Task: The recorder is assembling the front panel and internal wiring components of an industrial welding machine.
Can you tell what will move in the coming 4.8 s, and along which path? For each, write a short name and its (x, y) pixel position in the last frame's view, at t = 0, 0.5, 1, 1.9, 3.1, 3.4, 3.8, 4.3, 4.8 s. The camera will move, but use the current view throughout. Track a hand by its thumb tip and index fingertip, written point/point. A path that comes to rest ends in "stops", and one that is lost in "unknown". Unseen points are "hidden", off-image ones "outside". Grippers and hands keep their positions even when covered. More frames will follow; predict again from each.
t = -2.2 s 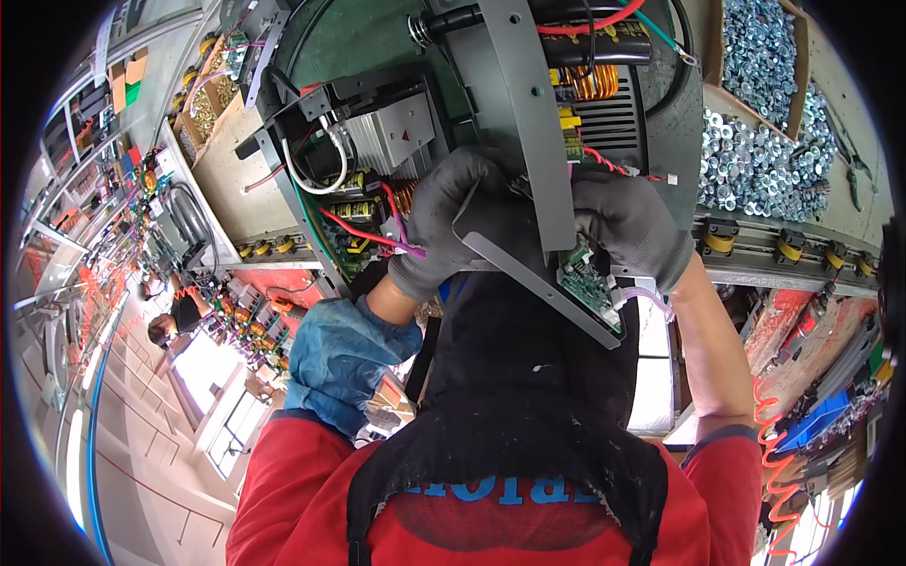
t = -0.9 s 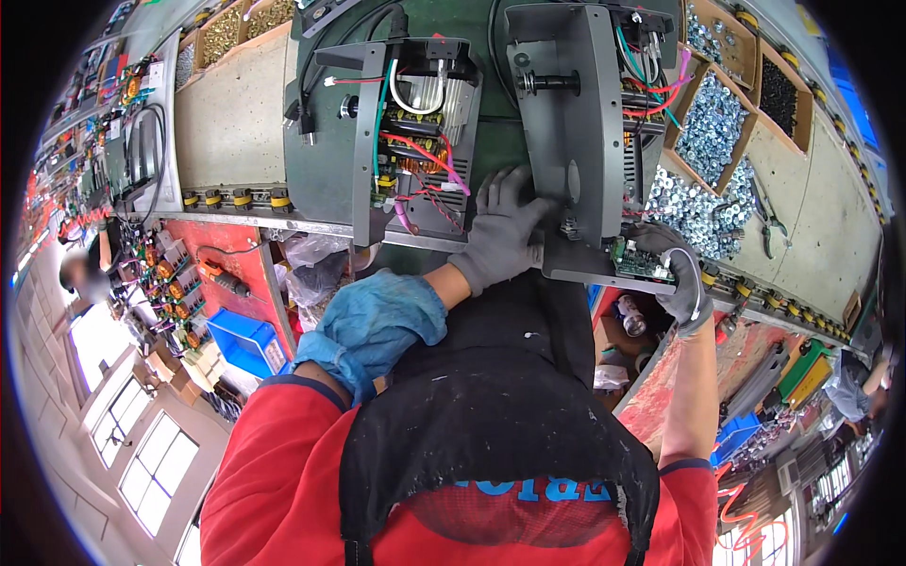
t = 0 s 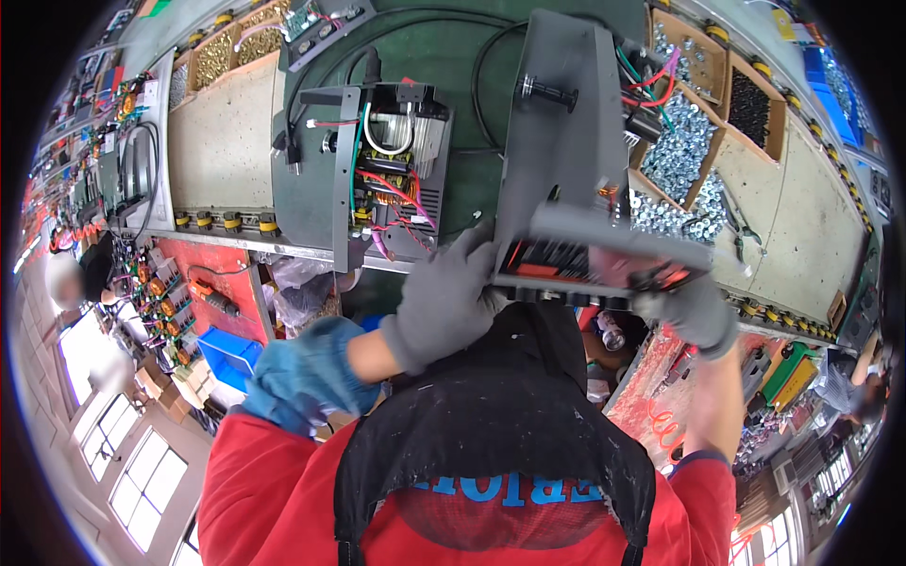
grey welding machine with MIG 145 faceplate: (580, 177) (648, 39) (614, 40) outside (659, 52) (701, 49) (702, 31) (718, 11) (761, 58)
left hand: (507, 294)/(494, 259) outside (533, 2)/outside outside (634, 3)/outside (664, 13)/(622, 0) (690, 52)/(675, 47) (723, 16)/(711, 20) (636, 138)/(667, 80)
right hand: (632, 292)/(629, 258) (715, 66)/(672, 44) (670, 41)/(613, 23) (727, 31)/(689, 6) (690, 95)/(683, 72) (794, 163)/(785, 136) (767, 85)/(783, 79) (798, 80)/(782, 60) (841, 271)/(825, 180)

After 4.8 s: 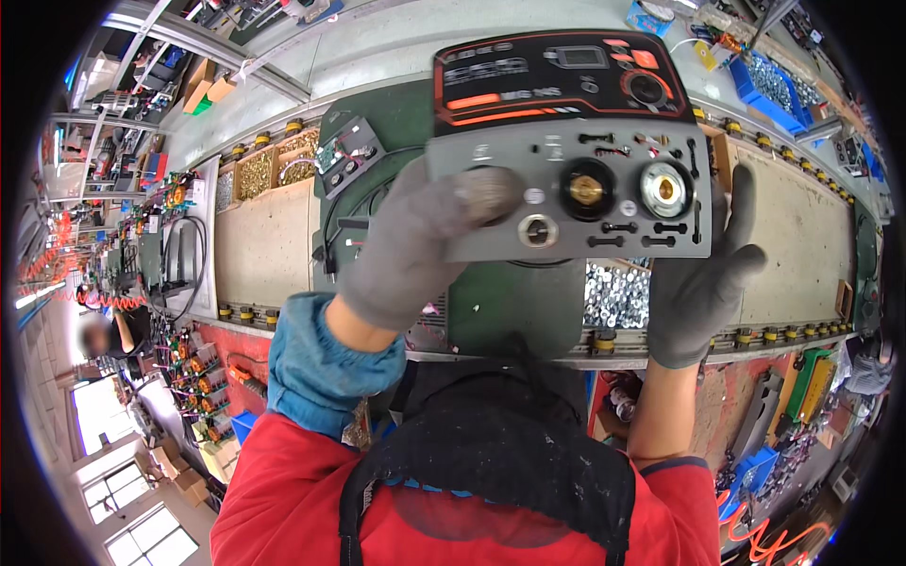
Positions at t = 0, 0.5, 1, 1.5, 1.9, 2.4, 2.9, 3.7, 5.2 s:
grey welding machine with MIG 145 faceplate: (566, 149) (456, 248) (597, 268) (599, 256) (600, 238) (591, 225) (583, 238) (599, 206) (597, 206)
left hand: (501, 229)/(510, 194) (355, 355)/(380, 267) (566, 324)/(575, 289) (580, 308)/(580, 272) (585, 290)/(594, 256) (580, 254)/(589, 228) (554, 288)/(562, 255) (576, 239)/(580, 212) (274, 259)/(270, 251)
right hand: (745, 247)/(710, 186) (541, 247)/(536, 227) (669, 220)/(640, 209) (665, 268)/(650, 249) (668, 246)/(655, 240) (655, 227)/(646, 227) (671, 257)/(638, 242) (616, 232)/(594, 207) (711, 368)/(703, 371)

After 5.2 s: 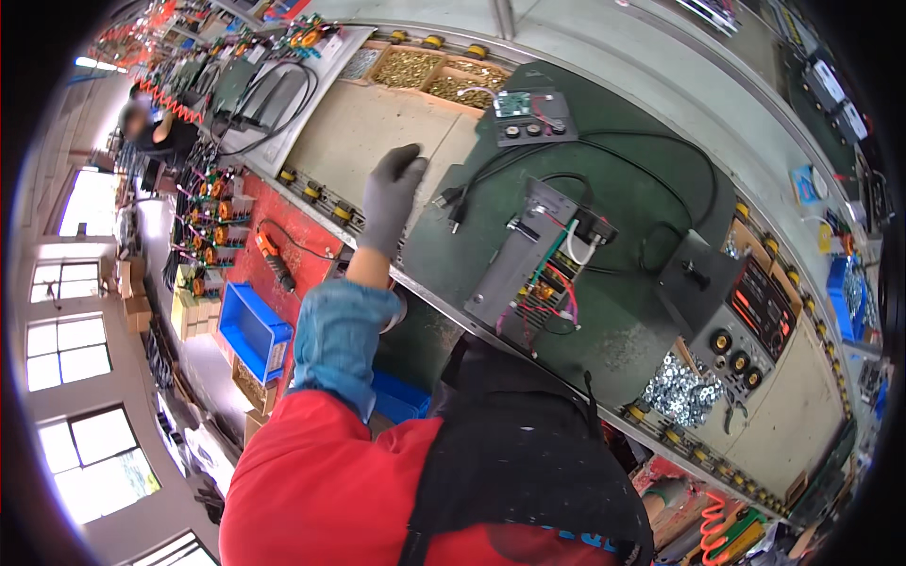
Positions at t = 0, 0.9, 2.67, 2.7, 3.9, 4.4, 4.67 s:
red pneumatic screwdriver: hidden hidden (811, 475) (811, 474) (811, 408) (812, 406) (811, 433)
left hand: (422, 162)/(416, 150) (403, 220)/(394, 219) (731, 313)/(720, 298) (732, 322)/(725, 300) (744, 321)/(743, 301) (745, 318)/(743, 300) (745, 303)/(746, 290)

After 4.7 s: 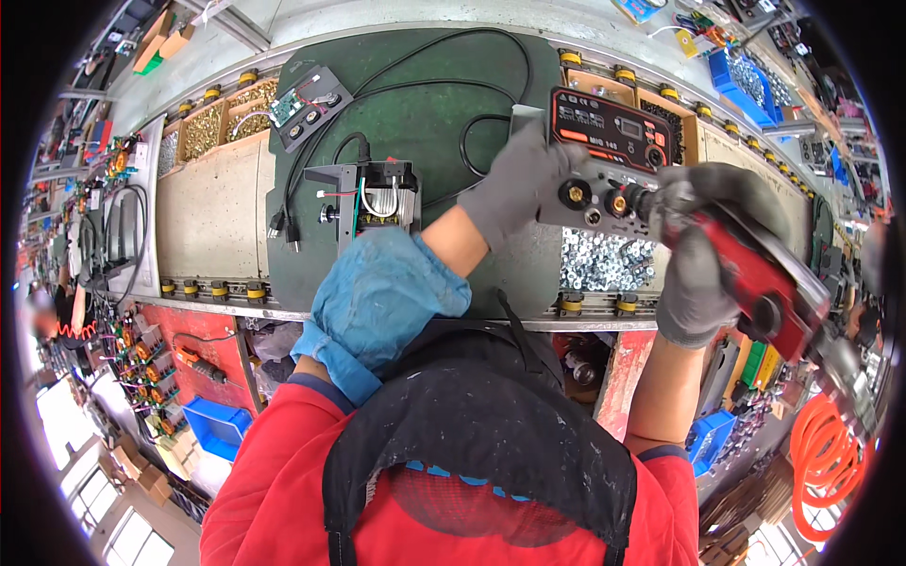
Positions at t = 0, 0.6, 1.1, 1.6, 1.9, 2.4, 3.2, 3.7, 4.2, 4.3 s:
grey welding machine with MIG 145 faceplate: (597, 163) (561, 230) (520, 216) stops
open grey welder chassis with wiring: (375, 201) (375, 201) (375, 201) (375, 201) (375, 201) (375, 201) (375, 201) (565, 246) (338, 210) (338, 210)
grey front panel with green circuit board: (310, 108) (310, 108) (310, 108) (310, 108) (310, 108) (310, 108) (310, 108) (473, 95) (352, 96) (323, 101)
red pneumatic screwdriver: (747, 276) (758, 424) (713, 328) (583, 317) (550, 324) (633, 382) (644, 377) (644, 377) (644, 377) hidden
dark green work pallet: (422, 163) (422, 163) (422, 163) (434, 177) (445, 175) (401, 161) stops
left hand: (588, 146)/(587, 131) (536, 293)/(536, 251) (436, 273)/(427, 252) (285, 262)/(286, 260) (308, 266)/(310, 263) (323, 246)/(320, 243) (335, 241)/(334, 235) (447, 127)/(432, 122) (325, 137)/(328, 120) (292, 136)/(298, 119)
right hand: (688, 226)/(722, 183) (769, 444)/(785, 399) (683, 335)/(686, 278) (544, 318)/(558, 286) (516, 323)/(525, 307) (613, 371)/(620, 364) (610, 327)/(627, 319) (583, 311)/(590, 291) (594, 341)/(592, 321) (651, 322)/(645, 304)

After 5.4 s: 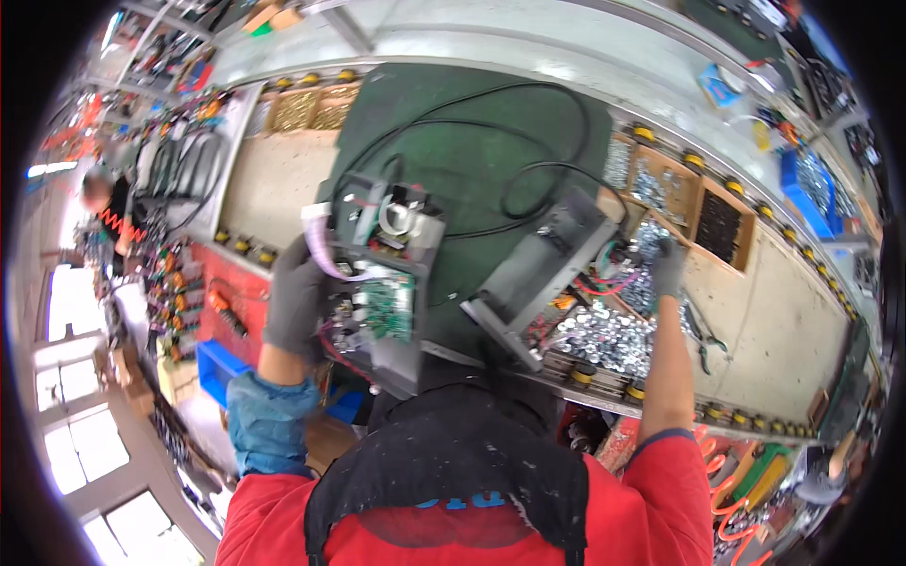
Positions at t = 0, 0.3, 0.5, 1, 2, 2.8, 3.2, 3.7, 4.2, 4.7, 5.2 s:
open grey welder chassis with wiring: (389, 229) (389, 229) (389, 229) (389, 229) (389, 229) (389, 229) (394, 251) (405, 258) stops
grey front panel with green circuit board: (375, 314) (395, 352) (338, 358) (230, 331) (316, 346) (284, 312) (288, 304) (286, 303) (284, 309) stops
left hand: (332, 246)/(341, 239) (405, 279)/(411, 267) (416, 284)/(418, 270) (322, 351)/(332, 330) (376, 354)/(385, 344) (365, 340)/(375, 328) (372, 333)/(381, 322) stops
right hand: (660, 250)/(662, 237) (547, 305)/(542, 280) (443, 323)/(448, 308) (408, 343)/(418, 353) (386, 329)/(395, 320) (393, 332)/(399, 326) (399, 339)/(393, 323) (415, 338)/(416, 323) (409, 328)/(405, 317) (401, 329)/(399, 318) (397, 329)/(396, 319)

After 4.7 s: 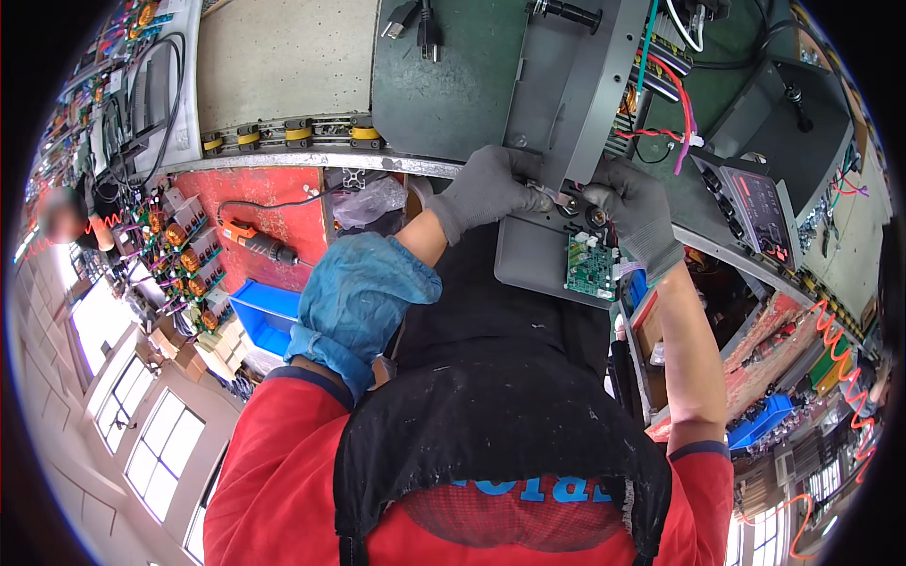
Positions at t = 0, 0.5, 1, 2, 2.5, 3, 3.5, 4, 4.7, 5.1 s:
open grey welder chassis with wiring: (597, 88) (597, 82) (604, 69) (602, 75) (602, 61) (605, 60) (598, 59) (596, 57) (591, 71) (598, 72)
grey front panel with green circuit board: (558, 249) (558, 247) (553, 242) (566, 230) (569, 222) (571, 221) (575, 223) (574, 221) (574, 212) (572, 202)
left hand: (541, 208)/(544, 181) (542, 204)/(534, 180) (523, 201)/(530, 183) (521, 160)/(530, 147) (521, 157)/(527, 145) (523, 158)/(530, 147) (524, 156)/(535, 145) (525, 157)/(536, 145) (516, 158)/(508, 140) (512, 173)/(514, 154)
right hand: (592, 195)/(585, 178) (585, 196)/(576, 179) (575, 193)/(565, 181) (570, 190)/(572, 181) (575, 182)/(573, 169) (578, 183)/(572, 167) (581, 184)/(578, 165) (587, 152)/(577, 150) (647, 226)/(649, 194) (616, 229)/(626, 196)

